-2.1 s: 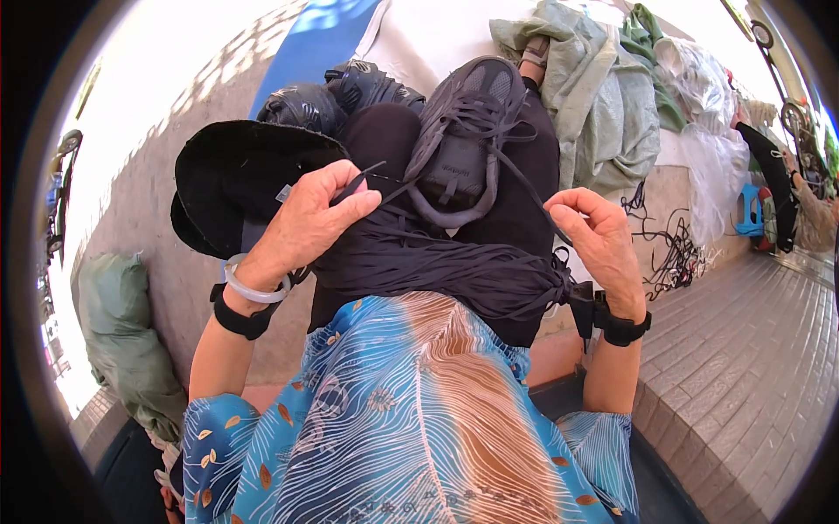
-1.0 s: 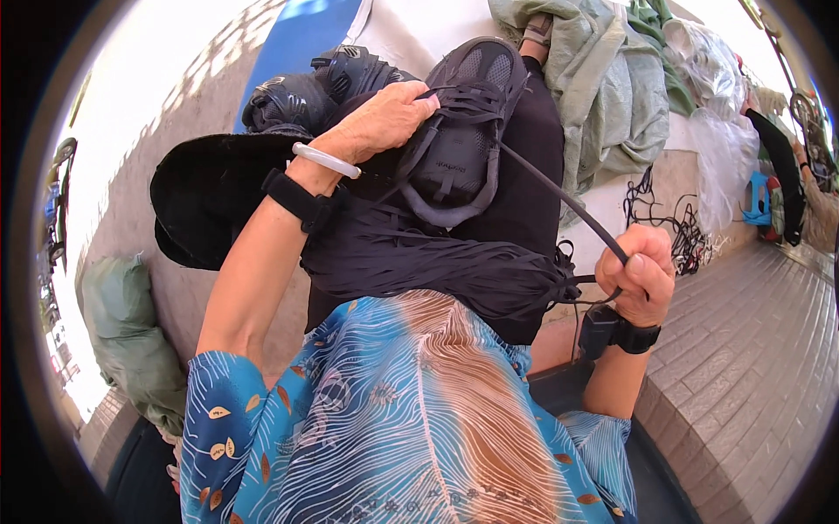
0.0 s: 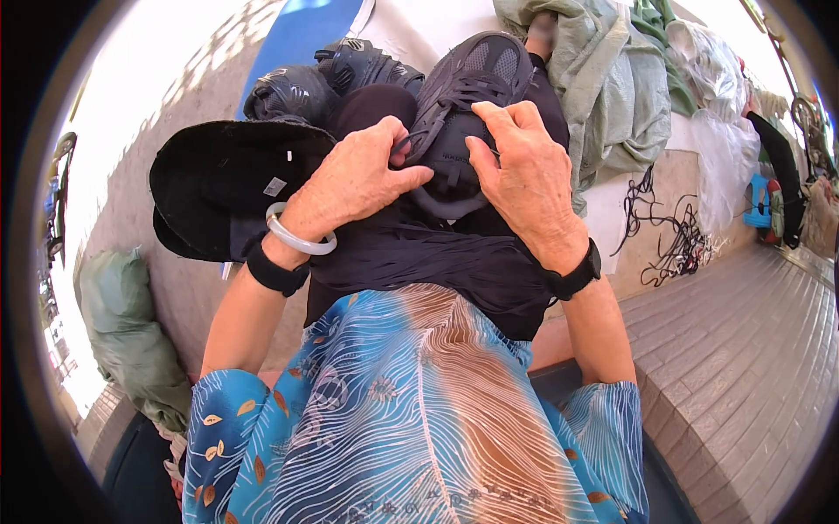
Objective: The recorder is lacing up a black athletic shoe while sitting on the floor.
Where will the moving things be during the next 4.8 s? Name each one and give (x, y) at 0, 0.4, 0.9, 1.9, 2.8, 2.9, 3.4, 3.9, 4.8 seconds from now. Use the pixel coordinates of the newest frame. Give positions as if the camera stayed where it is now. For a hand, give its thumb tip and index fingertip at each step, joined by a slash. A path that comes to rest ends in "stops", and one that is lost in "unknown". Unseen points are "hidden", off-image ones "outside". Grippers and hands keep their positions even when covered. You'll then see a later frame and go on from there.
left hand: (422, 169)/(396, 151) (403, 189)/(387, 178) (377, 194)/(367, 190) (446, 138)/(449, 157) (451, 164)/(435, 177) (451, 152)/(451, 168) (443, 155)/(458, 176) (450, 163)/(448, 181) (352, 149)/(367, 139)
right hand: (476, 144)/(482, 113) (467, 145)/(456, 102) (473, 152)/(478, 118) (496, 189)/(502, 163) (495, 134)/(498, 125) (496, 144)/(499, 131) (503, 173)/(511, 156) (557, 199)/(549, 204) (459, 163)/(445, 184)

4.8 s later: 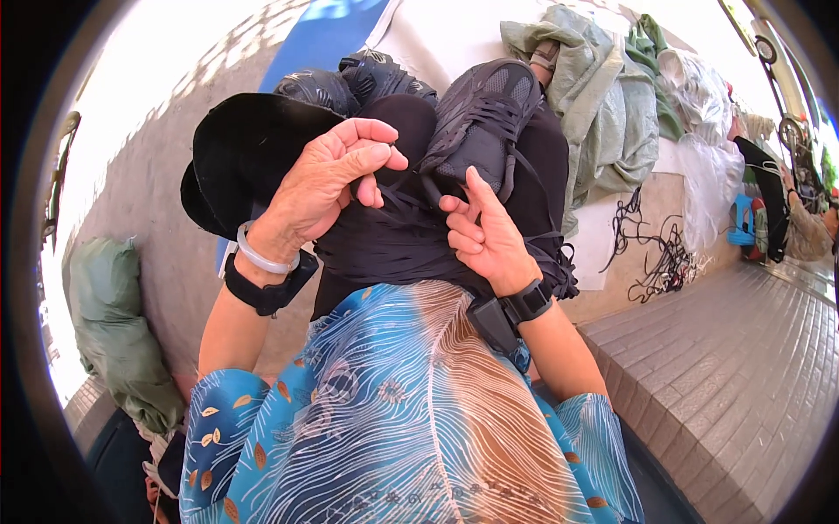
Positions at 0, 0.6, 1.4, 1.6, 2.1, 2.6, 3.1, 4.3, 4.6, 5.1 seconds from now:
left hand: (387, 147)/(397, 142) (430, 98)/(435, 91) (458, 133)/(457, 122) (461, 130)/(458, 121) (464, 126)/(460, 118) (461, 129)/(455, 121) (460, 130)/(448, 123) (461, 133)/(461, 124) (475, 130)/(467, 120) (463, 190)/(464, 203)
right hand: (472, 173)/(458, 192) (476, 177)/(458, 208) (477, 176)/(459, 214) (474, 177)/(459, 212) (475, 177)/(459, 214) (473, 178)/(457, 216) (473, 179)/(456, 218) (478, 178)/(461, 215) (477, 177)/(461, 215) (487, 180)/(470, 210)

